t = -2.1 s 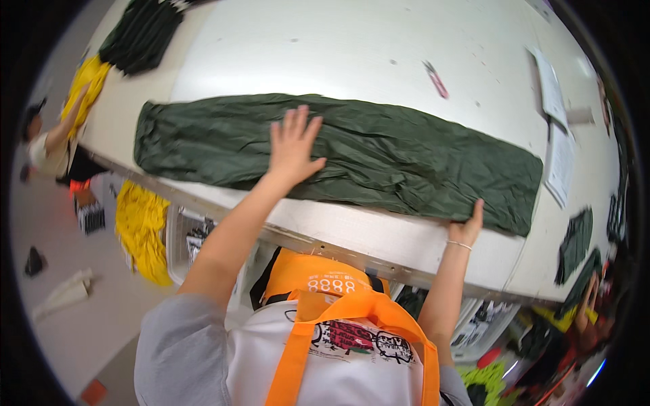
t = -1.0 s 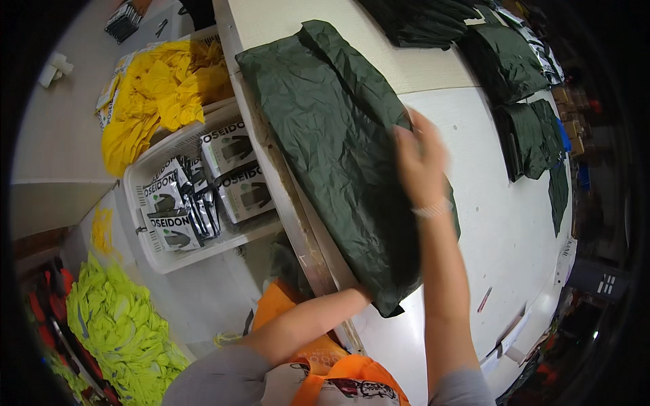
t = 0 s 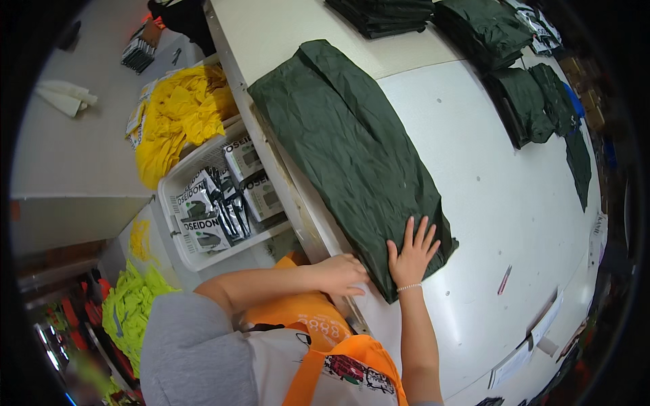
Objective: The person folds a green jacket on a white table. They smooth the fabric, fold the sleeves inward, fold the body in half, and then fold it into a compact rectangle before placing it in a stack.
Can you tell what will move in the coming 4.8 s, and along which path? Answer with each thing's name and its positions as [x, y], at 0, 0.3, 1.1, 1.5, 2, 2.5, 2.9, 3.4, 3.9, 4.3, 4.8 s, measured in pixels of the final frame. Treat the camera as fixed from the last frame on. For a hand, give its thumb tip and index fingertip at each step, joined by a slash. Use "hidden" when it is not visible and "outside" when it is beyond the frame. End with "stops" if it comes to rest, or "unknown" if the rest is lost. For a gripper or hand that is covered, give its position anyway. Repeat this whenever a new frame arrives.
dark green rain garment: [350, 167] [351, 171] [342, 173] [353, 173] [363, 161] [364, 156] [362, 177] [367, 176] [364, 177] [364, 183] [361, 182]
left hand: [362, 290]/[350, 283] [320, 68]/[305, 54] [279, 47]/[281, 52] [281, 98]/[278, 104] [278, 87]/[260, 83] [290, 88]/[270, 73] [265, 129]/[272, 107] [295, 93]/[297, 94] [290, 88]/[299, 86] [303, 104]/[302, 96] [296, 100]/[301, 99]
right hand: [390, 240]/[413, 218] [396, 225]/[414, 211] [332, 87]/[338, 86] [338, 88]/[360, 73] [340, 71]/[350, 69] [355, 58]/[367, 38] [398, 85]/[394, 69] [366, 60]/[378, 63] [332, 59]/[363, 75] [355, 71]/[366, 72] [370, 64]/[383, 71]

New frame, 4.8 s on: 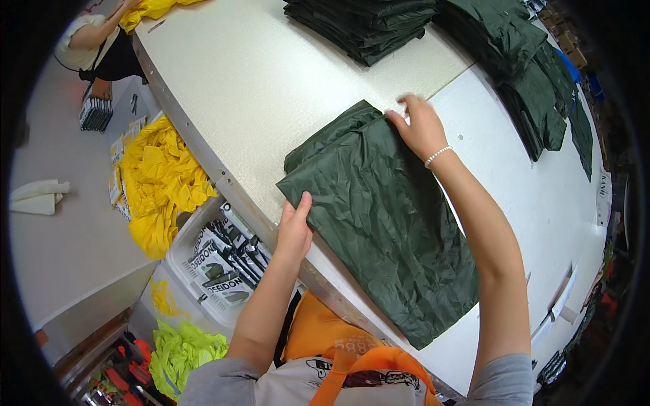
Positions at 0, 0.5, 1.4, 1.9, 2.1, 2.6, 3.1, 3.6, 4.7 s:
dark green rain garment: [381, 223] [386, 224] [376, 227] [369, 225] [369, 225] [369, 225] [369, 225] [380, 228] [395, 231]
left hand: [305, 191]/[307, 178] [309, 202]/[311, 186] [323, 192]/[308, 161] [366, 189]/[374, 157] [361, 184]/[372, 154] unknown
right hand: [382, 115]/[397, 117] [365, 117]/[364, 117] [368, 121]/[370, 104] [381, 142]/[384, 115] [397, 198]/[404, 169] [452, 297]/[463, 282] [476, 279]/[481, 277] [446, 317]/[470, 311] [464, 267]/[465, 257]

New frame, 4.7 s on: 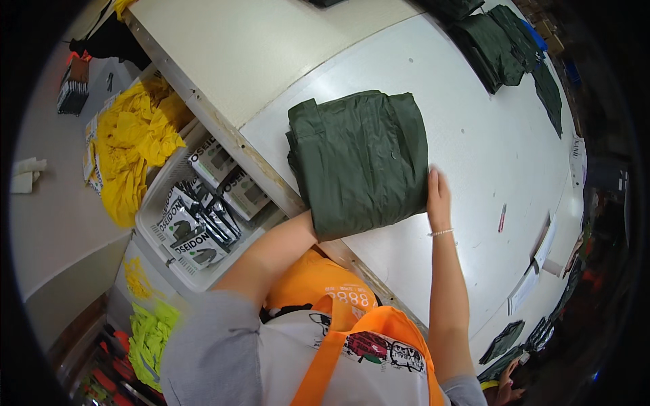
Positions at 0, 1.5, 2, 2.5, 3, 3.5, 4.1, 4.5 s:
dark green rain garment: [360, 162] [411, 180] [396, 190] [403, 185] [427, 198] [435, 201] [450, 204] [450, 204]
pink thread snips: [502, 218] [502, 218] [502, 218] [502, 218] [502, 218] [502, 218] [498, 212] [484, 221]
left hand: [365, 175]/[385, 177] [345, 203]/[360, 197] [386, 204]/[403, 173] [396, 212]/[397, 168] [404, 249]/[405, 204] [399, 178]/[399, 144] [434, 208]/[440, 205] [434, 199]/[445, 197]
right hand: [430, 166]/[431, 164] [460, 225]/[469, 212] [418, 210]/[432, 192] [432, 241]/[429, 239] [431, 237]/[428, 233] [435, 238]/[426, 233] [494, 214]/[500, 213] [477, 219]/[480, 213]

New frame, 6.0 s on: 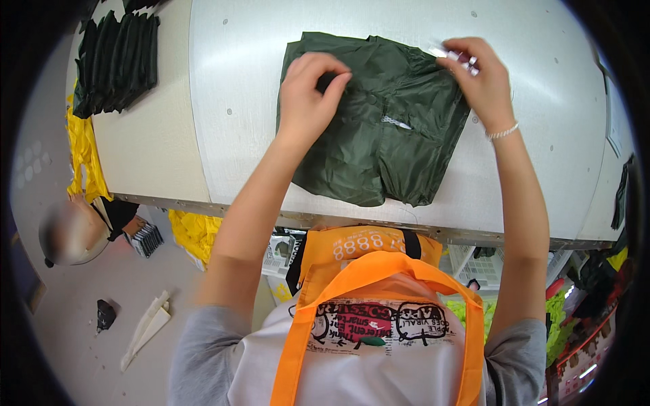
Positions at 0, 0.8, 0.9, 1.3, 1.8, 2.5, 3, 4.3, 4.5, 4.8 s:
dark green rain garment: [371, 120] [370, 112] [372, 109] [363, 47] hidden hidden hidden hidden hidden hidden
pink thread snips: [457, 58] [506, 44] stops
green fabric strip: hidden hidden hidden hidden hidden hidden hidden [482, 235] [501, 254] [487, 266]
left hand: [350, 81]/[347, 75] [376, 167]/[358, 118] [354, 152]/[323, 108] [296, 66]/[278, 45] unknown
right hand: [443, 60]/[449, 45] [428, 157]/[448, 137] [426, 149]/[436, 134] [435, 67]/[435, 61] unknown

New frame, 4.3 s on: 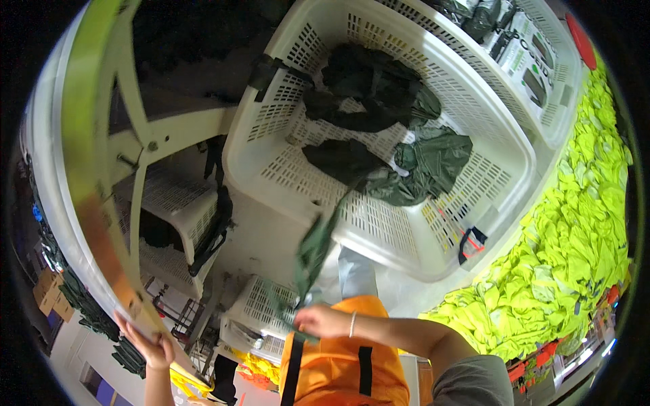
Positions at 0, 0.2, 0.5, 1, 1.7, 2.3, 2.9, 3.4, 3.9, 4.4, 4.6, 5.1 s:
green fabric strip: [313, 254] [261, 318] [369, 282] [317, 286] hidden hidden hidden hidden hidden hidden hidden hidden
dark green hooded rain jacket: [429, 167] [429, 167] [429, 167] [429, 167] [422, 165] [388, 189] [304, 341] [228, 405] outside outside [134, 386] outside
left hand: [154, 336]/[127, 323] [157, 324]/[128, 309] [159, 323]/[130, 307] [159, 320]/[129, 306] [154, 355]/[123, 345] [159, 326]/[130, 311] [252, 327]/[259, 297] outside outside outside outside/[103, 385] outside
right hand: [305, 323]/[299, 322] [298, 341]/[290, 333] [395, 250]/[391, 242] [290, 348]/[294, 346] [356, 180]/[368, 156] [362, 244]/[369, 247] outside outside unknown

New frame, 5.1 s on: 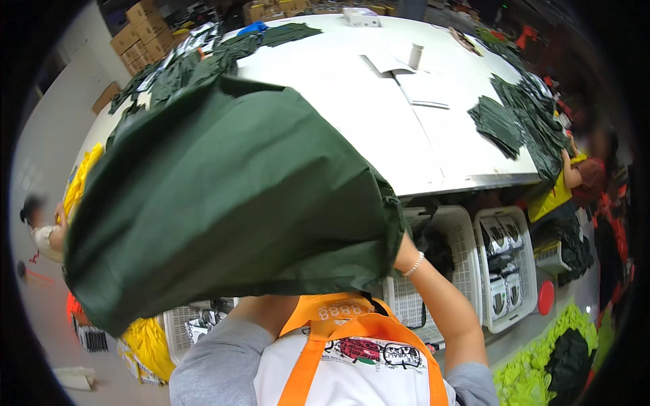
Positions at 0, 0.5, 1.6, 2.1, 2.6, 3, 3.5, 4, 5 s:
pink thread snips: [284, 108] [284, 108] [284, 108] [296, 105] [307, 103] [376, 112] [355, 99] stops
dark green hooded rain jacket: [239, 198] [340, 276] [244, 162] [273, 144] [276, 157] [269, 154] [274, 154] [267, 148] [257, 132]
left hand: [243, 141]/[228, 136] [135, 269]/[110, 235] [120, 136]/[116, 135] [208, 122]/[210, 129] [218, 136]/[217, 144] [209, 157]/[207, 157] [239, 154]/[245, 156] [261, 155]/[264, 156] [263, 127]/[262, 129]
right hand: [371, 237]/[374, 216] [541, 146]/[551, 144] [385, 55]/[386, 56] [295, 96]/[293, 107] [317, 113]/[312, 110] [385, 114]/[382, 109] [353, 126]/[361, 128] [300, 129]/[305, 126] [273, 135]/[278, 133]

